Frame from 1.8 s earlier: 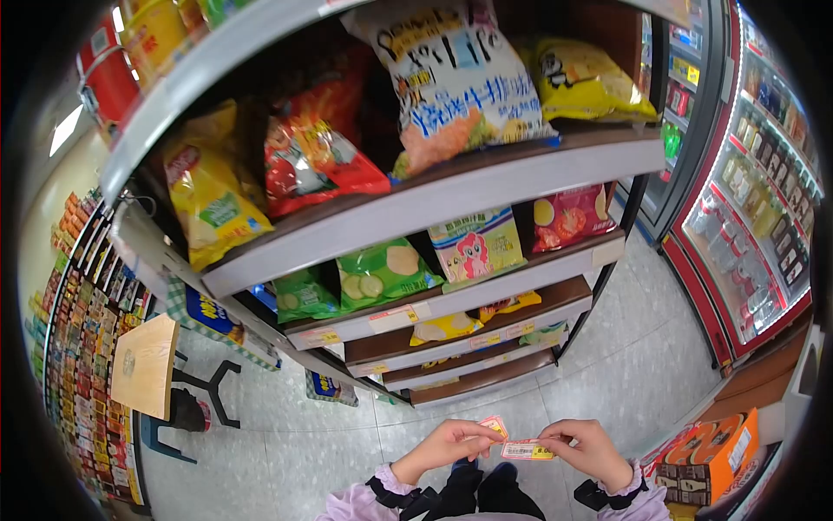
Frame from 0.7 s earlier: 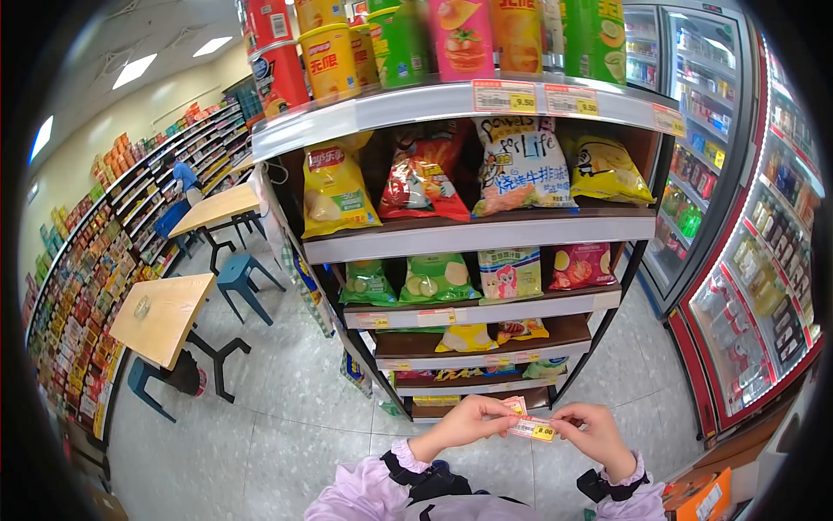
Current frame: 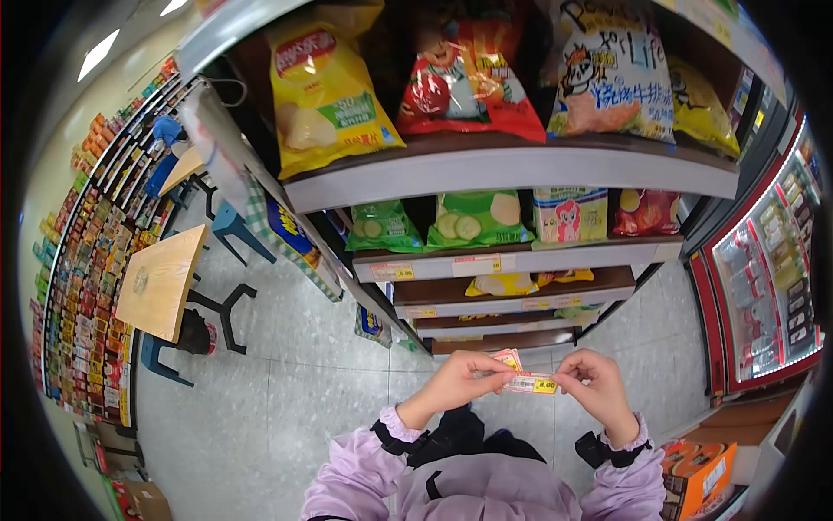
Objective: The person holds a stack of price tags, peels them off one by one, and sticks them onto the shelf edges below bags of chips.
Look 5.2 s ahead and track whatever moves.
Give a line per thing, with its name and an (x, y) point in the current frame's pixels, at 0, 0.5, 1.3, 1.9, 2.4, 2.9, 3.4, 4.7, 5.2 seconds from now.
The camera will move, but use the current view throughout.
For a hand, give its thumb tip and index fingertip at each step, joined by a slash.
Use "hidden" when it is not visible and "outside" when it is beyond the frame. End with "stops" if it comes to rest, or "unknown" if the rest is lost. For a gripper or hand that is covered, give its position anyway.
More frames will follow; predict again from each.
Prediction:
stack of price tags: (506, 358) (502, 360) (528, 356) (549, 372) (558, 406) (558, 400) (531, 369) (476, 331) (482, 320)
red and yellow 8.00 price tag: (530, 383) (528, 385) (556, 391) (575, 404) (585, 431) (586, 427) (556, 388) hidden (510, 311)
left hand: (507, 379)/(517, 375) (504, 379)/(511, 374) (525, 381)/(535, 373) (549, 394)/(554, 389) (559, 425)/(563, 420) (559, 419)/(563, 414) (530, 383)/(533, 380) (475, 330)/(479, 319) (479, 323)/(486, 317)
right hand: (555, 379)/(559, 374) (547, 382)/(557, 378) (581, 383)/(578, 379) (594, 398)/(594, 390) (599, 422)/(598, 416) (599, 421)/(599, 414) (561, 389)/(565, 377) (517, 343)/(518, 339) (525, 314)/(525, 311)

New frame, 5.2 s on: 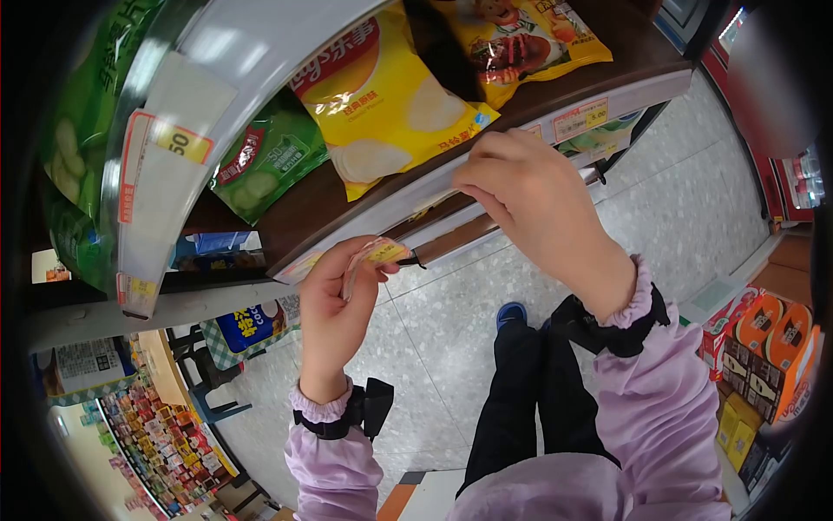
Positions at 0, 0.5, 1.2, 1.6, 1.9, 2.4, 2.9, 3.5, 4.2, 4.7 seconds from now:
stack of price tags: (380, 255) (394, 224) hidden hidden hidden hidden hidden (420, 385) (427, 437) (379, 422)
red and yellow 8.00 price tag: (436, 202) (418, 193) (418, 191) (418, 192) stops
left hand: (376, 264)/(388, 242) (377, 247)/(392, 206) (381, 257)/(395, 209) (388, 259)/(402, 213) (392, 263)/(405, 217) (392, 269)/(400, 225) (386, 274)/(395, 234) (432, 390)/(459, 326) (425, 492)/(462, 375) (365, 475)/(404, 352)
right hand: (484, 193)/(479, 185) (443, 176)/(433, 168) (452, 185)/(437, 169) (454, 195)/(449, 187) (452, 193)/(443, 178) (448, 198)/(432, 178) (465, 213)/(444, 181) (472, 381)/(498, 339) (508, 413)/(518, 402) (448, 423)/(473, 401)

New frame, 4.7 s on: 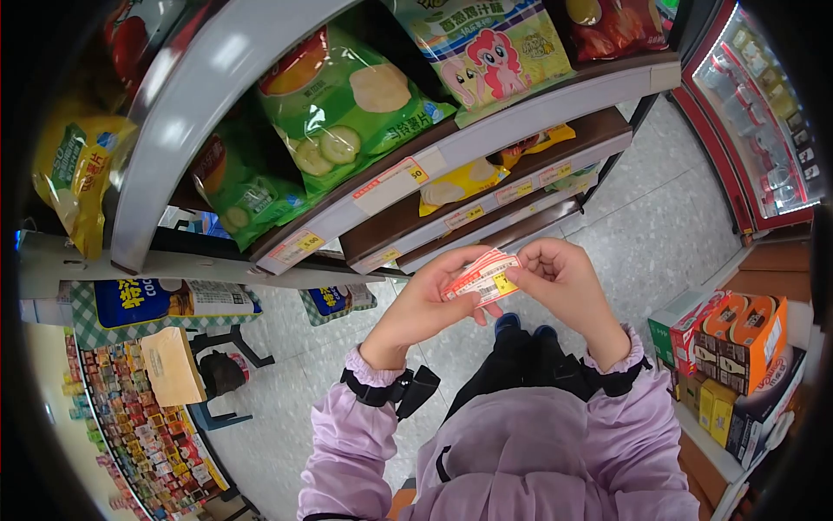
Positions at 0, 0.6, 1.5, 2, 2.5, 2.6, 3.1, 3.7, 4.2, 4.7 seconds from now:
stack of price tags: (484, 279) (419, 293) (393, 290) (417, 282) (434, 290) (432, 295) (430, 305) (442, 295) (460, 294) (470, 299)
left hand: (481, 299)/(494, 250) (402, 314)/(425, 255) (368, 314)/(391, 253) (393, 304)/(417, 245) (420, 306)/(440, 259) (420, 307)/(438, 263) (424, 305)/(440, 275) (441, 289)/(452, 265) (446, 295)/(456, 276) (452, 302)/(460, 280)
right hand: (508, 274)/(514, 271) (453, 285)/(456, 284) (430, 274)/(429, 274) (447, 266)/(449, 265) (454, 283)/(462, 280) (452, 289)/(459, 284) (450, 295)/(456, 287) (467, 274)/(472, 271) (488, 287)/(493, 258) (504, 293)/(509, 284)

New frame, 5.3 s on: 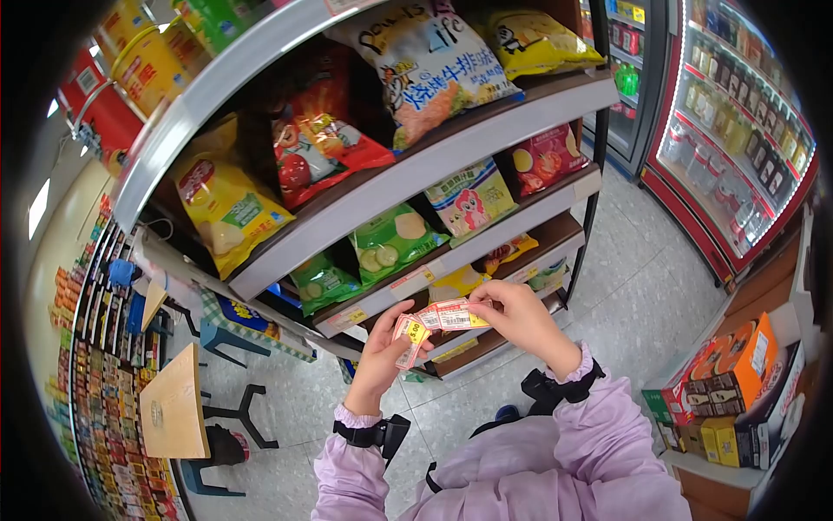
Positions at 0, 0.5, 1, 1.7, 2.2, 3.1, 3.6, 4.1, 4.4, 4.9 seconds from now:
stack of price tags: (410, 340) (414, 358) (405, 357) (454, 350) (429, 361) (436, 365) (414, 369) (396, 370) (389, 352) (392, 340)
red and yellow price tag: (450, 315) (438, 334) (422, 341) (442, 344) (454, 346) (475, 350) (447, 352) (423, 351) (411, 339) (397, 330)
left hand: (411, 337)/(411, 303) (405, 333)/(424, 332) (401, 342)/(417, 348) (453, 347)/(465, 338) (429, 354)/(437, 337) (437, 362)/(426, 340) (417, 370)/(408, 350) (397, 364)/(405, 365) (389, 352)/(397, 357) (388, 343)/(392, 333)
right hand: (472, 308)/(476, 305) (461, 331)/(464, 325) (444, 339)/(450, 335) (459, 344)/(463, 337) (461, 337)/(464, 335) (483, 341)/(482, 339) (455, 343)/(455, 342) (430, 343)/(429, 341) (419, 332)/(417, 330) (416, 331)/(411, 324)

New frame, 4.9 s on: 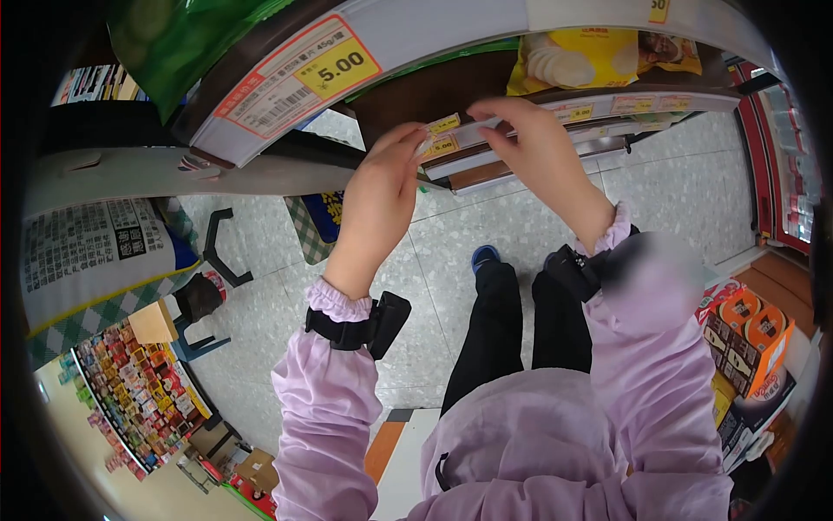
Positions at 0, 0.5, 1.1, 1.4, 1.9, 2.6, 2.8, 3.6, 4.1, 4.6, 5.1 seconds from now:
stack of price tags: (422, 150) (421, 160) (430, 163) (433, 160) (430, 165) (411, 165) (415, 165) (428, 191) (436, 209) (600, 381) (739, 441)
red and yellow price tag: (436, 128) (436, 135) (441, 142) (444, 137) (440, 145) (419, 153) (416, 154) (419, 153) (427, 154) stops
left hand: (411, 158)/(422, 134) (411, 171)/(420, 147) (411, 176)/(426, 145) (414, 173)/(429, 143) (413, 177)/(423, 152) (390, 181)/(399, 159) (392, 188)/(400, 164) (403, 209)/(405, 181) (416, 229)/(425, 206) (629, 396)/(630, 296) (720, 490)/(779, 400)
right hand: (483, 136)/(473, 118) (505, 165)/(484, 131) (504, 164)/(485, 137) (505, 155)/(482, 133) (500, 153)/(482, 134) (446, 147)/(439, 142) (441, 147)/(436, 142) (456, 160)/(446, 141) (520, 163)/(516, 155) (655, 354)/(645, 322) (771, 409)/(763, 383)

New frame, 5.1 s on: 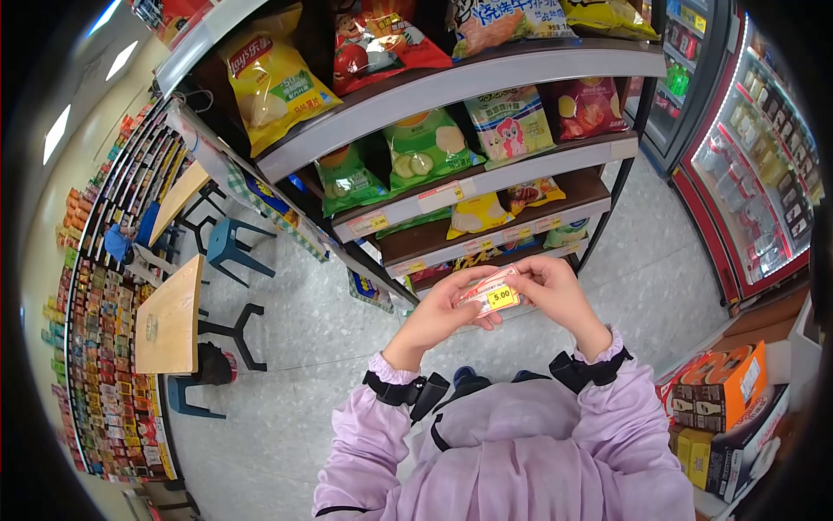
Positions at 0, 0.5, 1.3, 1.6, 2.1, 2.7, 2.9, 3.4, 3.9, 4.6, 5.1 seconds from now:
stack of price tags: (491, 293) (514, 284) (553, 280) (560, 279) (565, 277) (558, 269) (549, 252) (524, 229) (524, 236) (531, 274) (495, 282)
left hand: (485, 306)/(496, 270) (515, 294)/(520, 264) (559, 286)/(561, 263) (559, 286)/(566, 264) (563, 288)/(568, 265) (540, 252)/(561, 249) (527, 229)/(552, 235) (527, 217)/(538, 217) (526, 233)/(535, 224) (529, 264)/(537, 259) (497, 274)/(503, 273)
right hand: (507, 281)/(505, 279) (539, 281)/(533, 271) (573, 271)/(572, 273) (579, 271)/(578, 273) (582, 275)/(587, 276) (578, 262)/(578, 265) (569, 247)/(570, 251) (543, 223)/(544, 227) (538, 233)/(544, 232) (554, 263)/(552, 260) (554, 259)/(550, 252)

